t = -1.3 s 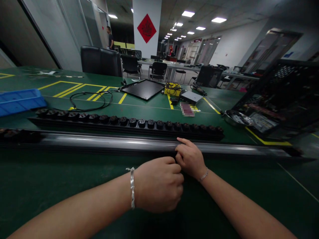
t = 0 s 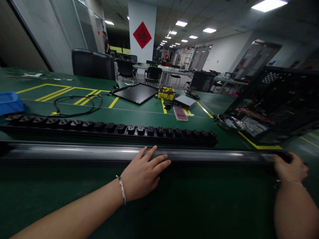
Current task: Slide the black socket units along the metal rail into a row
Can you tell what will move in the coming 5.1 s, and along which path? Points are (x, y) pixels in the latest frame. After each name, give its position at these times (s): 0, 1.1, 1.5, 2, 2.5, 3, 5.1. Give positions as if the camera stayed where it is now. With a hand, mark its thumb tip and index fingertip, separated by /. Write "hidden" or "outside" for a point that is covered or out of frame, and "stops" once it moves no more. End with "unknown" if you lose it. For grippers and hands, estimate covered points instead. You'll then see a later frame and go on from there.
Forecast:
black socket unit: (284, 157) (252, 156) (213, 157) (182, 154) (171, 158) (165, 159) hidden
left hand: (160, 178)/(171, 162) (161, 178)/(172, 162) (161, 178)/(172, 163) (160, 177)/(169, 156) stops
right hand: (274, 151)/(283, 154) (245, 150)/(248, 149) (218, 150)/(220, 150) (180, 151)/(186, 149) (174, 163)/(169, 151) (169, 166)/(164, 149) (168, 167)/(168, 163)

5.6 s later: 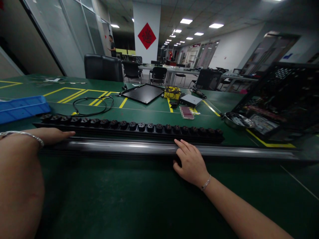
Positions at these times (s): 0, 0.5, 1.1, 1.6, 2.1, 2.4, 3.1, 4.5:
long metal rail: (147, 149) (147, 149) (152, 150) (155, 150) (162, 152) (168, 152) (171, 155) (163, 156)
black socket unit: hidden hidden (48, 141) (48, 141) (94, 147) (120, 149) (163, 154) (140, 155)
right hand: (175, 160)/(176, 157) (172, 159)/(176, 156) (171, 159)/(175, 156) (172, 159)/(175, 156) (195, 161)/(198, 161) (223, 162)/(223, 162) (163, 165)/(166, 146) (141, 154)/(139, 153)

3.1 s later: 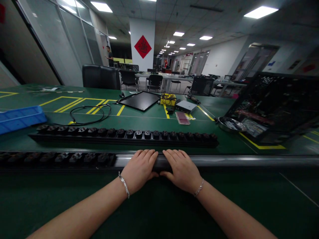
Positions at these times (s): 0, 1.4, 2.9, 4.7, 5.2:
long metal rail: (168, 161) (161, 163) stops
black socket unit: (160, 161) (140, 163) (206, 158) (275, 161) (250, 162)
left hand: (157, 173)/(158, 155) (137, 169)/(134, 155) (138, 171)/(137, 154) (138, 170)/(136, 153) (139, 170)/(135, 150)
right hand: (161, 172)/(163, 153) (139, 162)/(136, 161) (222, 161)/(215, 158) (271, 152)/(273, 157) (242, 144)/(245, 137)

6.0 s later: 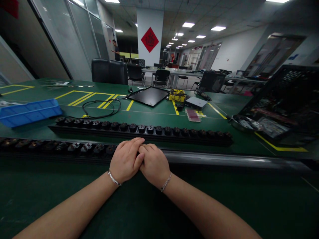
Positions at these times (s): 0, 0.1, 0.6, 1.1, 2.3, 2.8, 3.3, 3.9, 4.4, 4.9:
black socket unit: hidden hidden (145, 152) (170, 151) (202, 156) (236, 157) (257, 159) (283, 160) (300, 163) (300, 163)
left hand: (143, 153)/(144, 141) (144, 153)/(145, 142) (145, 154)/(145, 143) (149, 160)/(156, 152) (150, 165)/(151, 162) (150, 165)/(150, 161) (150, 164)/(150, 161) (149, 164)/(150, 163) (152, 165)/(153, 161) (154, 162)/(154, 150)
right hand: (138, 156)/(137, 152) (138, 155)/(137, 153) (143, 157)/(143, 151) (170, 152)/(168, 153) (201, 154)/(202, 157) (233, 153)/(237, 159) unknown

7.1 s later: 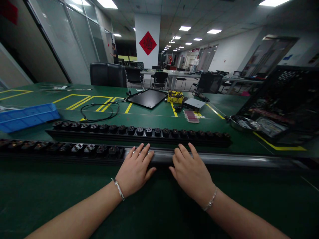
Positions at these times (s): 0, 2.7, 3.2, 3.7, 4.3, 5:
black socket unit: (114, 152) (114, 152) (114, 152) (114, 152) (114, 152) (124, 154)
left hand: (154, 167)/(154, 153) (144, 165)/(146, 163) (145, 164)/(146, 163) (149, 165)/(150, 161) (149, 162)/(142, 145) (151, 166)/(144, 149)
right hand: (170, 166)/(172, 156) (281, 162)/(281, 163) (277, 150)/(286, 161) unknown

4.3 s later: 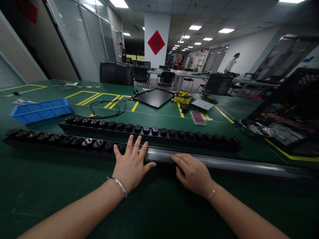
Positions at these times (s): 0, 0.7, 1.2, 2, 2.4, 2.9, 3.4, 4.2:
black socket unit: (121, 148) (131, 151) (147, 152) (154, 154) (163, 154) (164, 156) (177, 156) (214, 160)
left hand: (154, 161)/(148, 143) (157, 165)/(149, 148) (159, 168)/(153, 152) (158, 168)/(152, 147) (156, 170)/(158, 149) (156, 166)/(161, 150) stops
right hand: (178, 167)/(172, 159) (176, 168)/(172, 162) (175, 168)/(173, 163) (176, 168)/(175, 164) (170, 171)/(160, 162) (168, 170)/(159, 158) (175, 165)/(171, 160) (205, 167)/(202, 166)

